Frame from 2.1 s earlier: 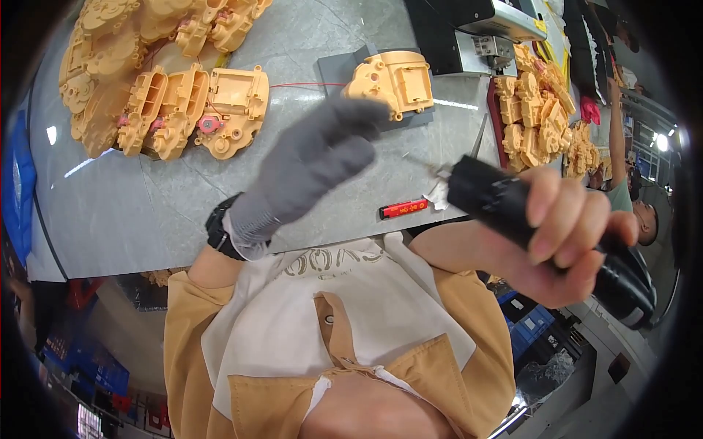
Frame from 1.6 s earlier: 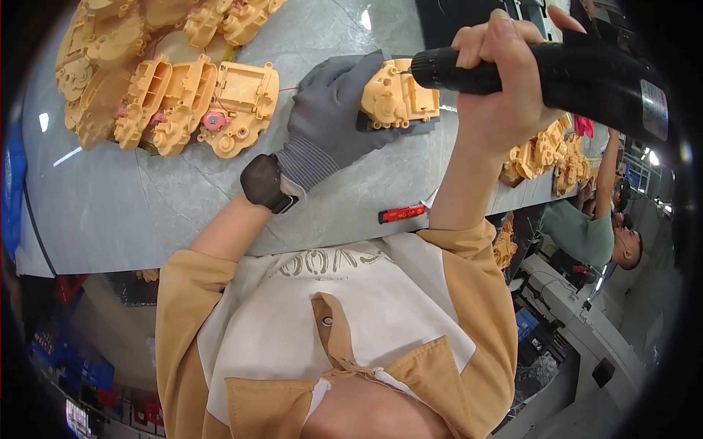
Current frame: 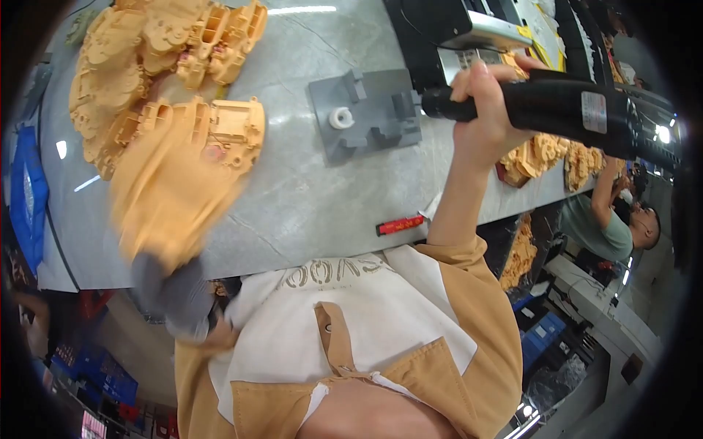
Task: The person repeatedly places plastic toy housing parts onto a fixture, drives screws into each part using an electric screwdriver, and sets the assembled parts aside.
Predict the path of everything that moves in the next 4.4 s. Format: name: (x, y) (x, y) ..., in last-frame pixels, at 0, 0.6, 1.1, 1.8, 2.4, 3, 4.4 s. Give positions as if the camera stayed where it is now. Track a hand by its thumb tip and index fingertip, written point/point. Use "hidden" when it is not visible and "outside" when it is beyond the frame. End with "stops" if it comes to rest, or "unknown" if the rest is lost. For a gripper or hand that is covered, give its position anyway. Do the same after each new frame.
black electric screwdriver: (538, 108) (519, 105) (533, 102) (560, 162) (597, 116) (523, 197) (576, 81)
orange plastic toy housing: (234, 134) (234, 134) (289, 137) (390, 119) (367, 121) stops
left hand: (154, 249)/(143, 203) (149, 229)/(110, 219) (297, 163)/(280, 111) (379, 107)/(386, 68) (365, 149)/(379, 94) (345, 159)/(347, 98) (346, 157)/(344, 95)
right hand: (476, 66)/(515, 54) (477, 63)/(517, 51) (489, 66)/(522, 55) (546, 121)/(577, 110) (589, 69)/(609, 70) (502, 160)/(556, 124) (549, 49)/(576, 53)

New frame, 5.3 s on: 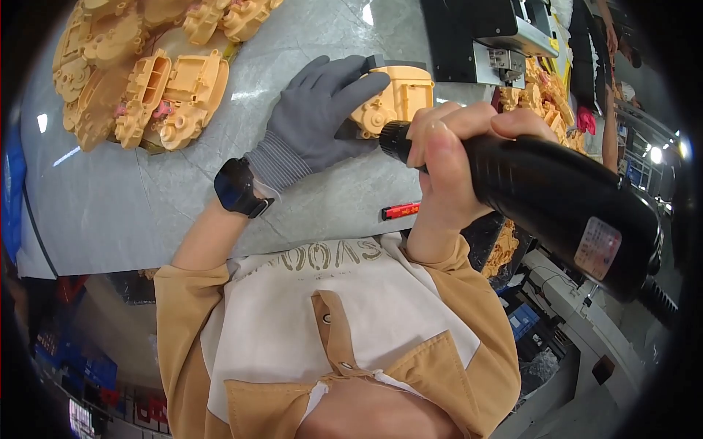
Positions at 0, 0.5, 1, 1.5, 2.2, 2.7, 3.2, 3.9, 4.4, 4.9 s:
black electric screwdriver: (527, 187) (585, 218) (564, 150) (599, 107) (571, 146) (555, 81) (547, 82) (555, 179) (552, 172) (552, 173)
orange plastic toy housing: (395, 99) (395, 99) (395, 99) (395, 99) (395, 99) (395, 99) (395, 99) (394, 103) (283, 159) hidden
left hand: (367, 142)/(385, 76) (369, 146)/(385, 86) (372, 140)/(390, 79) (366, 140)/(386, 76) (373, 142)/(376, 64) (371, 138)/(375, 63) (374, 140)/(377, 63) (395, 118)/(372, 56) (235, 210)/(168, 187) (108, 263)/(69, 272)
right hand: (432, 126)/(495, 108) (574, 173)/(606, 165) (548, 111)/(573, 112) (582, 71)/(608, 79) (524, 83)/(585, 64) (464, 26)/(529, 12) (491, 52)/(544, 39) (509, 130)/(551, 120) (510, 129)/(554, 117) (522, 134)/(558, 117)

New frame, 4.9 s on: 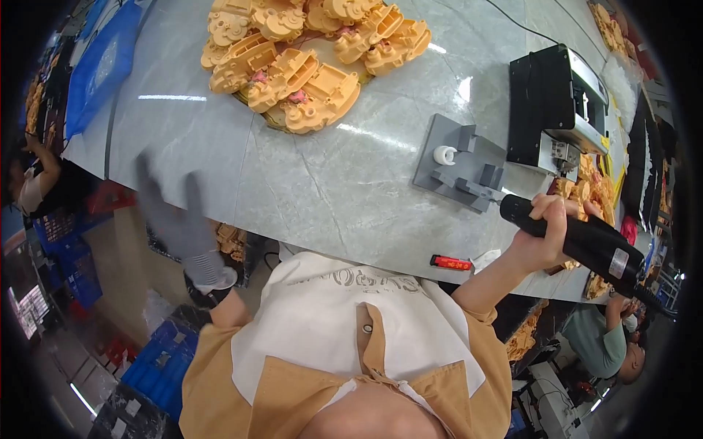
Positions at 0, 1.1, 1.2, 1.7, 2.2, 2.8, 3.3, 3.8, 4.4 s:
black electric screwdriver: (577, 239) (582, 242) (581, 242) (630, 204) (630, 228) (577, 256) (575, 234) (569, 225) (622, 209)
orange plastic toy housing: (323, 99) (483, 170) (467, 168) stops
left hand: (195, 180)/(154, 164) (495, 157)/(509, 128) (518, 188)/(537, 147) (450, 197)/(473, 139) (445, 195)/(474, 143) (444, 194)/(475, 141) stops
right hand: (559, 203)/(588, 196) (559, 200)/(586, 198) (559, 203)/(586, 200) (626, 175)/(643, 185) (625, 193)/(643, 202) (564, 228)/(601, 219) (545, 188)/(580, 189) (534, 185)/(571, 183) (612, 177)/(628, 183)

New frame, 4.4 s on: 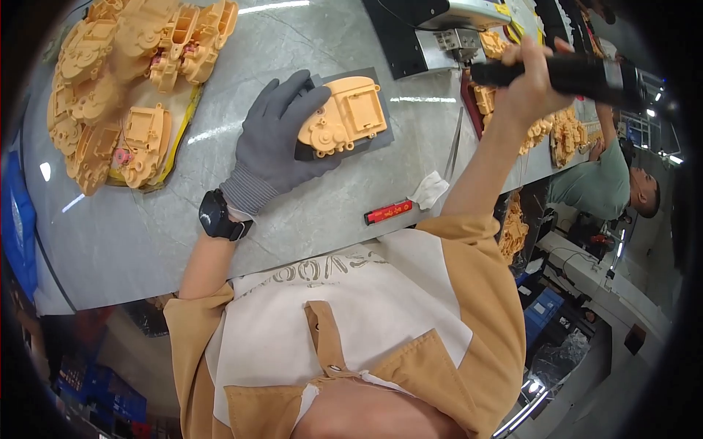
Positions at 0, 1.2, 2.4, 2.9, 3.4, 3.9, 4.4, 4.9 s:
black electric screwdriver: (558, 76) (451, 160) (486, 73) (411, 16) (463, 55) (509, 139) (503, 141) (511, 141)
orange plastic toy housing: (344, 115) (344, 115) (344, 115) (344, 115) (344, 115) (342, 111) (110, 319) hidden
left hand: (326, 157)/(326, 88) (328, 157)/(325, 92) (330, 156)/(309, 87) (327, 155)/(307, 85) (328, 156)/(311, 89) (340, 142)/(310, 83) (110, 328)/(105, 308) (153, 155)/(118, 124)
right hand: (527, 43)/(552, 42) (346, 134)/(386, 95) (402, 41)/outside (336, 30)/outside (371, 33)/outside (446, 104)/(492, 81) (446, 108)/(492, 83) (454, 106)/(498, 85)

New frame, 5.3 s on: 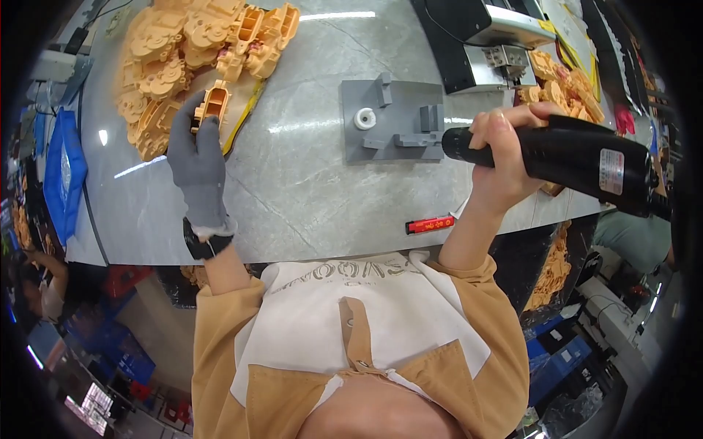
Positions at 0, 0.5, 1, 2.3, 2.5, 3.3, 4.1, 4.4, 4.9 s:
black electric screwdriver: (555, 154) (558, 149) (555, 153) (553, 151) (550, 151) (595, 71) (534, 153) (526, 150) (619, 110)
orange plastic toy housing: (213, 110) (419, 106) (417, 103) (404, 109) (397, 120) stops
left hand: (216, 118)/(208, 91) (434, 117)/(406, 86) (417, 115)/(402, 77) (409, 156)/(408, 89) (433, 164)/(432, 64) (380, 159)/(372, 102) (379, 156)/(373, 101) (378, 155)/(372, 99) (376, 161)/(373, 98)
right hand: (494, 114)/(533, 97) (488, 107)/(528, 99) (489, 110)/(530, 101) (487, 108)/(528, 100) (491, 108)/(532, 101) (569, 38)/(598, 42) (462, 112)/(519, 89) (449, 108)/(508, 92) (594, 63)/(615, 65)

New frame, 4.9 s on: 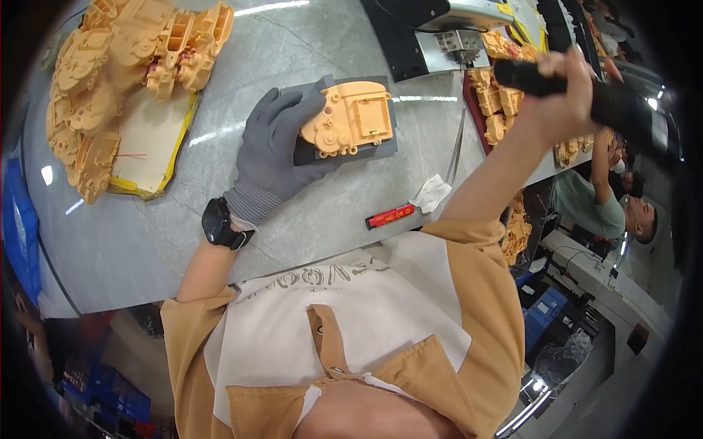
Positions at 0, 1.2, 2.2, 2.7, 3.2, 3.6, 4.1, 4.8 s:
black electric screwdriver: (588, 99) (448, 168) (464, 171) (467, 185) (463, 191) (457, 192) (457, 194) (441, 170)
left hand: (327, 163)/(320, 99) (326, 162)/(315, 99) (335, 175)/(303, 117) (310, 175)/(311, 156) (316, 177)/(311, 160) (316, 180)/(318, 158) (332, 171)/(313, 107) (329, 163)/(324, 105)
right hand: (564, 54)/(586, 55) (379, 130)/(463, 79) (483, 155)/(526, 104) (506, 179)/(548, 126) (486, 183)/(544, 123) (460, 180)/(529, 111) (433, 172)/(507, 109) (375, 134)/(427, 79)

